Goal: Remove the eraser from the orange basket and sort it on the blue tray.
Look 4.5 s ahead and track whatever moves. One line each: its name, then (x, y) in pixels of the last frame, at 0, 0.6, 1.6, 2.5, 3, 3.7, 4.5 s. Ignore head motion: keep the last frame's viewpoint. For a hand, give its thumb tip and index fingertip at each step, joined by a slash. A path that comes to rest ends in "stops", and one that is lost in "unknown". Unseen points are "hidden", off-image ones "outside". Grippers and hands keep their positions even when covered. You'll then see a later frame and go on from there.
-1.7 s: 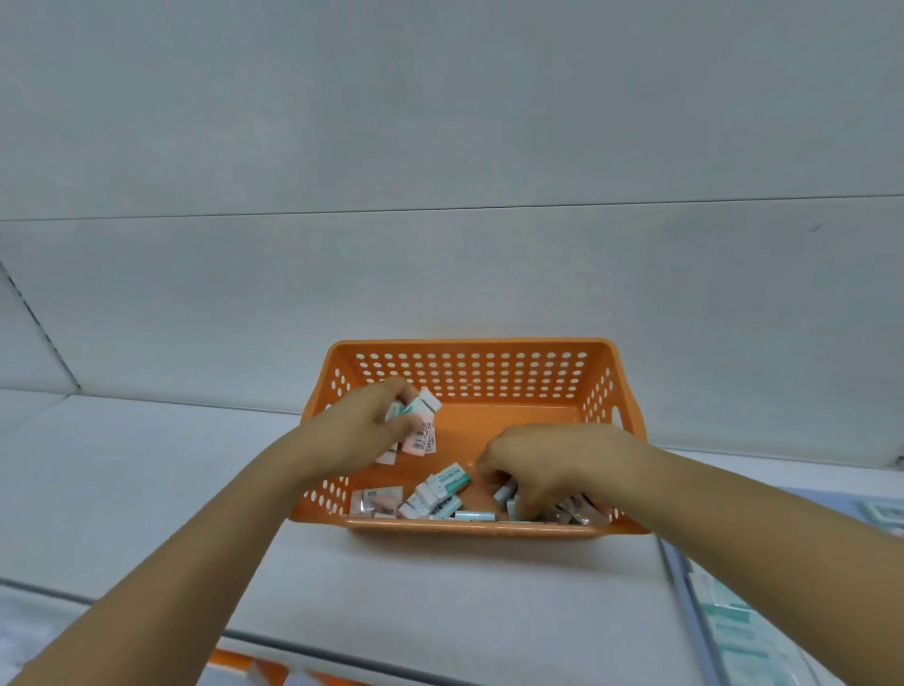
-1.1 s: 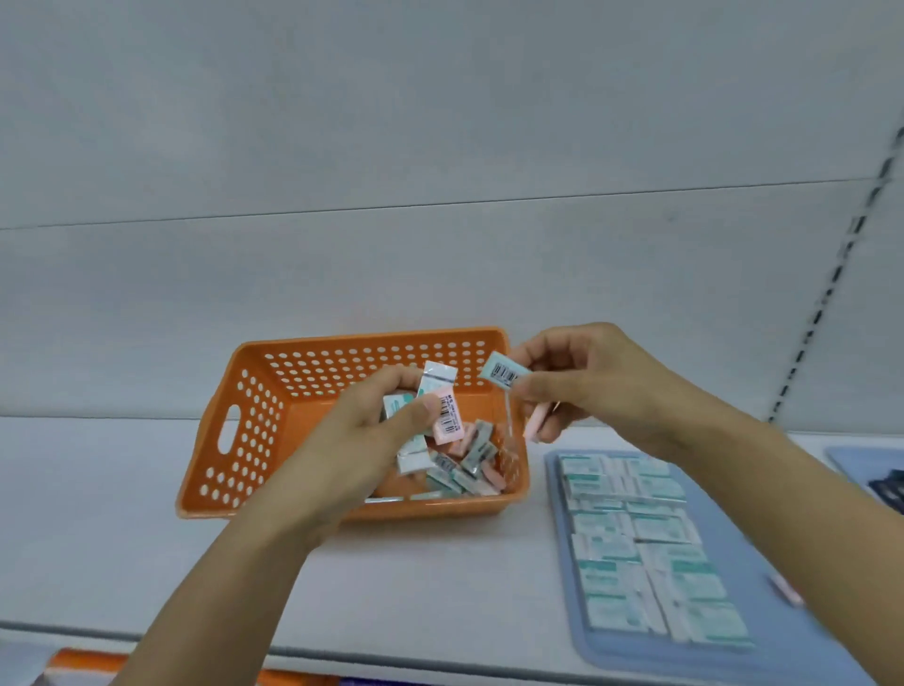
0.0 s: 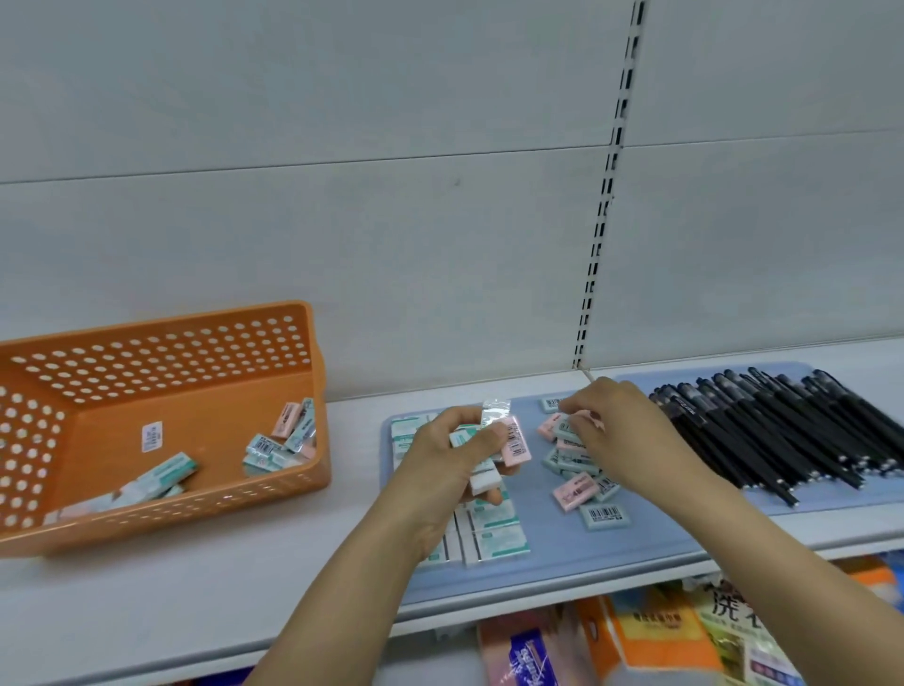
orange plastic basket: (153, 427) (153, 427) (153, 427) (144, 421) (139, 421) (133, 424) (126, 425)
bunch of white, teal and pink erasers: (493, 446) (524, 444) (432, 466) hidden hidden hidden hidden
bunch of pastel and white erasers: hidden hidden (285, 435) (287, 434) (291, 452) (294, 442) (244, 443)
left hand: (506, 425)/(504, 417) (531, 425)/(541, 422) (420, 473)/(438, 426) (286, 476)/(305, 386) (289, 481)/(286, 432) (293, 474)/(313, 410) (264, 423)/(281, 415)
right hand: (578, 409)/(561, 402) (594, 453)/(590, 449) (477, 447)/(471, 444) (303, 367)/(312, 361) (305, 372)/(311, 352) stops

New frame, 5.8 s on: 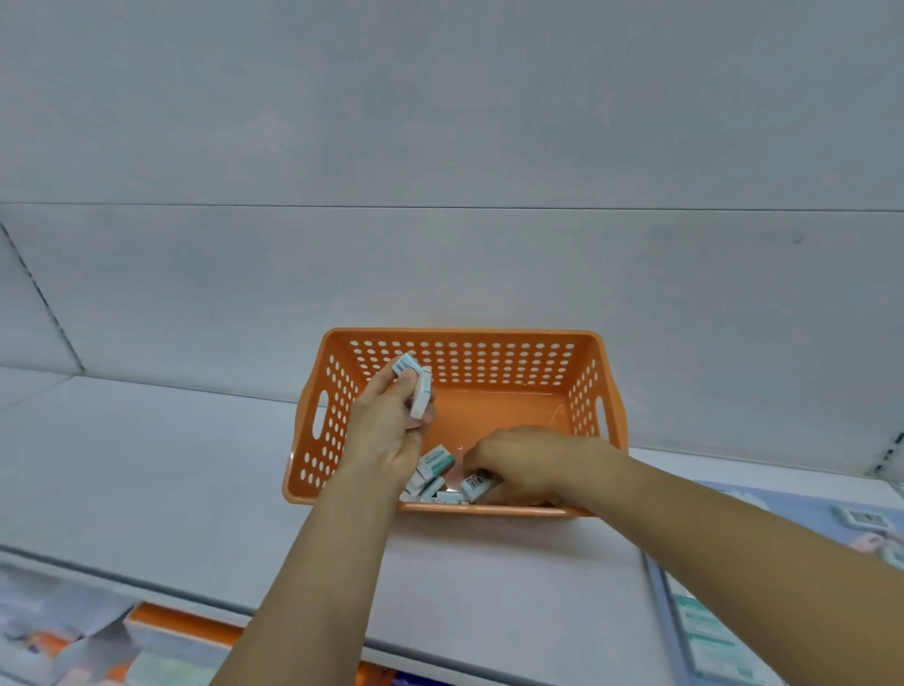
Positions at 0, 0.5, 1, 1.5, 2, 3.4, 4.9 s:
bunch of pastel and white erasers: (415, 385) (445, 388) (429, 400) (580, 418) (855, 498) (862, 524) outside
bunch of white and teal erasers: (479, 485) (494, 473) (485, 462) (643, 422) outside hidden hidden
left hand: (415, 372)/(419, 360) (446, 373)/(449, 357) (426, 379)/(431, 365) (572, 389)/(574, 367) (840, 468)/(849, 453) (821, 489)/(817, 469) outside
right hand: (474, 499)/(469, 484) (493, 483)/(510, 475) (482, 470)/(491, 466) (639, 413)/(611, 409) outside outside outside

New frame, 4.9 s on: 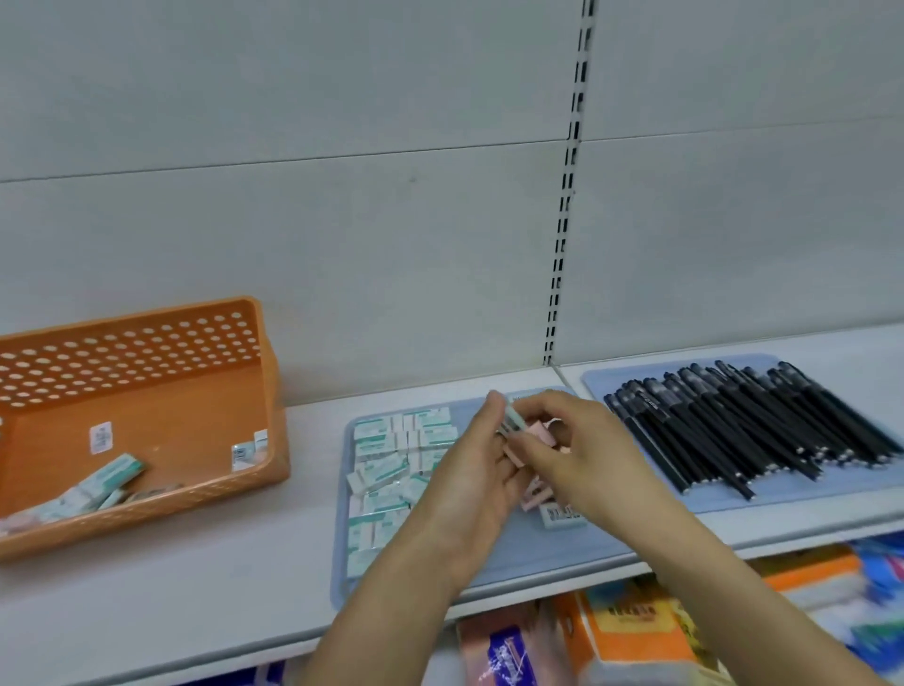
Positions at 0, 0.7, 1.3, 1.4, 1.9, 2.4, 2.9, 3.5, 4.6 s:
pair of white and teal erasers: (107, 481) (107, 481) (107, 481) (107, 481) (113, 474) (108, 463) (89, 442) (124, 370) (408, 439)
bunch of teal and pastel erasers: hidden hidden hidden hidden hidden (89, 516) (100, 496) (188, 412) (573, 454)
left hand: (505, 397)/(552, 406) (537, 498)/(524, 431) (44, 459)/(65, 412) (69, 476)/(95, 426) (116, 499)/(132, 456) (115, 461)/(123, 467) (89, 432)/(106, 429) (130, 357)/(152, 348) (413, 427)/(427, 421)
right hand: (511, 433)/(500, 417) (560, 456)/(575, 426) (159, 436)/(143, 419) (127, 456)/(120, 435) (139, 500)/(147, 497) (96, 516)/(130, 493) (102, 503)/(103, 485) (180, 421)/(188, 429) (566, 433)/(565, 461)

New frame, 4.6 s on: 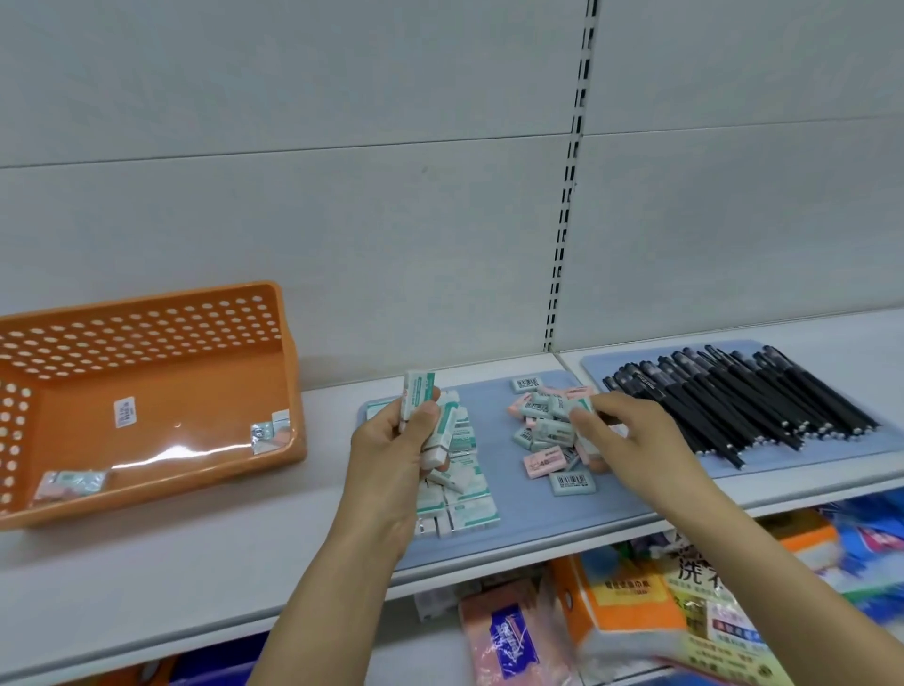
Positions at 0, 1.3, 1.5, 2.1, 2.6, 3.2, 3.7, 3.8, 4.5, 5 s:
pair of white and teal erasers: (428, 414) (363, 437) (361, 449) (385, 455) (411, 491) (406, 504) (400, 499) (400, 499) hidden hidden
bunch of teal and pastel erasers: (582, 427) (429, 467) (405, 467) (467, 440) (468, 466) (469, 500) hidden hidden hidden hidden
left hand: (432, 403)/(445, 398) (367, 422)/(383, 408) (367, 436)/(382, 419) (382, 444)/(393, 424) (403, 505)/(411, 429) (401, 515)/(420, 477) (414, 504)/(417, 464) (398, 507)/(400, 468) (295, 450)/(306, 389) (284, 447)/(285, 429)
right hand: (575, 408)/(574, 434) (429, 476)/(427, 472) (387, 473)/(389, 455) (441, 444)/(457, 431) (419, 513)/(415, 462) (484, 519)/(475, 500) (440, 497)/(448, 483) (417, 471)/(421, 457) (282, 355)/(272, 355) (277, 353)/(271, 352)

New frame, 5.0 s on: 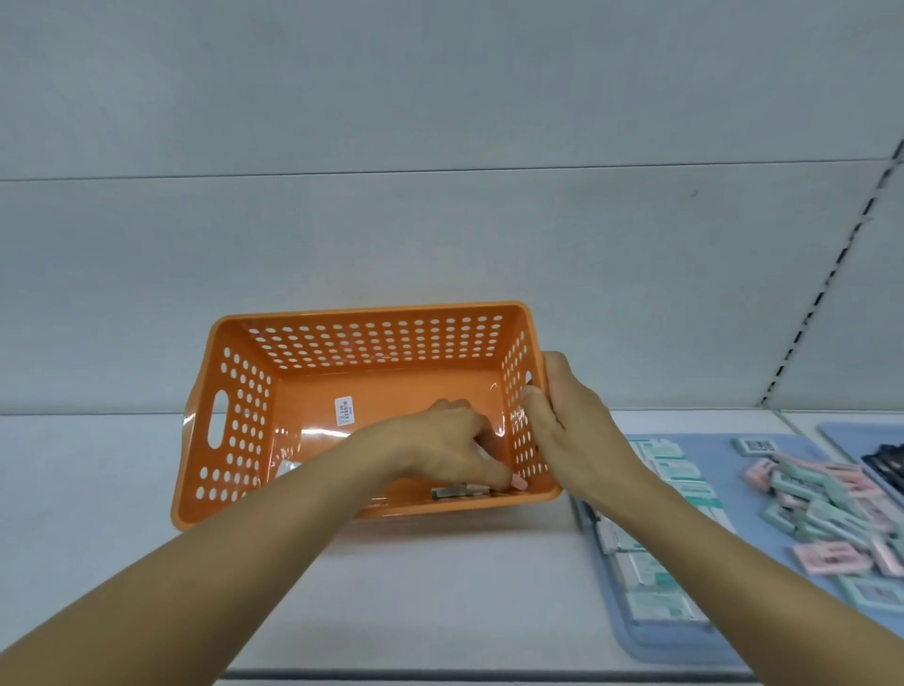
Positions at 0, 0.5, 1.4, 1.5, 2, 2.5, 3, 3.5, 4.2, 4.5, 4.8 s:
bunch of white and teal erasers: (481, 460) (467, 475) (456, 450) (452, 427) (623, 385) outside outside (772, 459) (664, 459) hidden hidden
left hand: (521, 481)/(498, 456) (464, 472)/(465, 463) (465, 442)/(479, 436) (459, 419)/(464, 417) (646, 369)/(645, 363) (806, 437)/(790, 420) (789, 426)/(797, 425) (672, 405)/(691, 400) (594, 449)/(598, 436) (696, 478)/(699, 443) (278, 375)/(257, 325)
right hand: (527, 380)/(522, 378) (522, 373)/(520, 378) (523, 370)/(522, 376) (524, 362)/(523, 357) (634, 362)/(631, 324) outside outside (792, 432)/(768, 420) (683, 455)/(671, 451) (657, 417)/(641, 410) (518, 399)/(504, 392)

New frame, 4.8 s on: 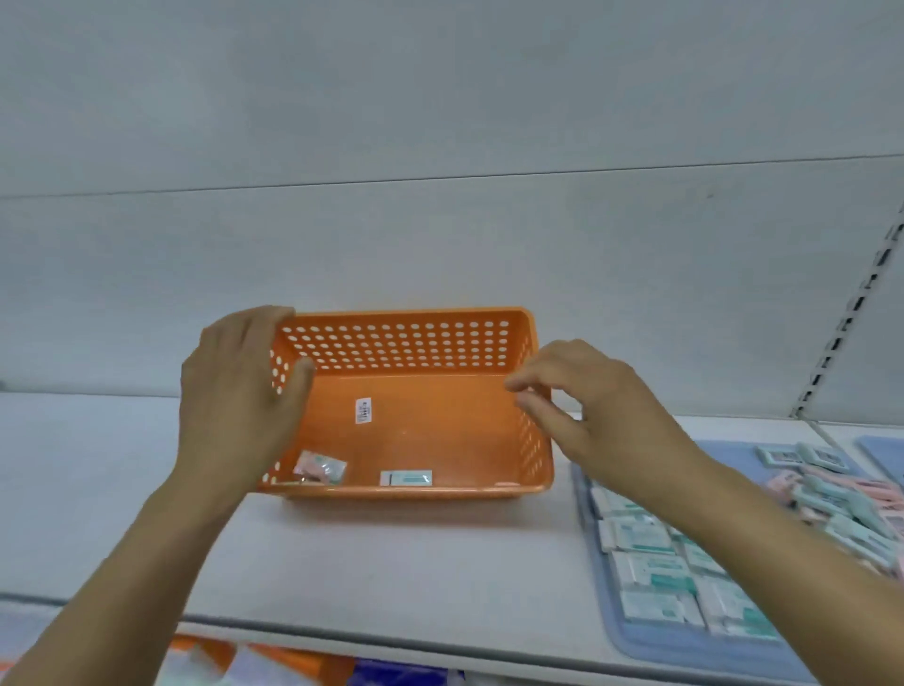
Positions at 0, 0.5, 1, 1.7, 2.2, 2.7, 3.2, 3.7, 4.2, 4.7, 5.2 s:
pink and teal eraser bunch: (405, 478) (405, 478) (393, 486) (413, 432) (420, 425) (420, 425) (426, 422) (420, 411) (446, 358) (576, 358) outside
bunch of white, teal and pink erasers: (319, 468) (319, 468) (319, 468) (319, 468) (318, 472) (321, 474) (318, 477) (348, 418) (408, 364) (523, 395) (787, 501)
left hand: (303, 365)/(286, 319) (255, 378)/(240, 332) (253, 381)/(233, 336) (343, 476)/(364, 427) (327, 482)/(362, 454) (309, 483)/(345, 461) (313, 485)/(337, 469) (355, 426)/(371, 408) (423, 350)/(442, 355) (527, 327)/(563, 357) (796, 435)/(816, 471)
right hand: (518, 395)/(505, 387) (491, 475)/(472, 458) (392, 488)/(393, 475) (399, 444)/(408, 434) (408, 438)/(414, 428) (410, 439)/(414, 429) (415, 431)/(419, 423) (412, 421)/(413, 416) (435, 351)/(417, 349) (578, 345)/(548, 367) outside

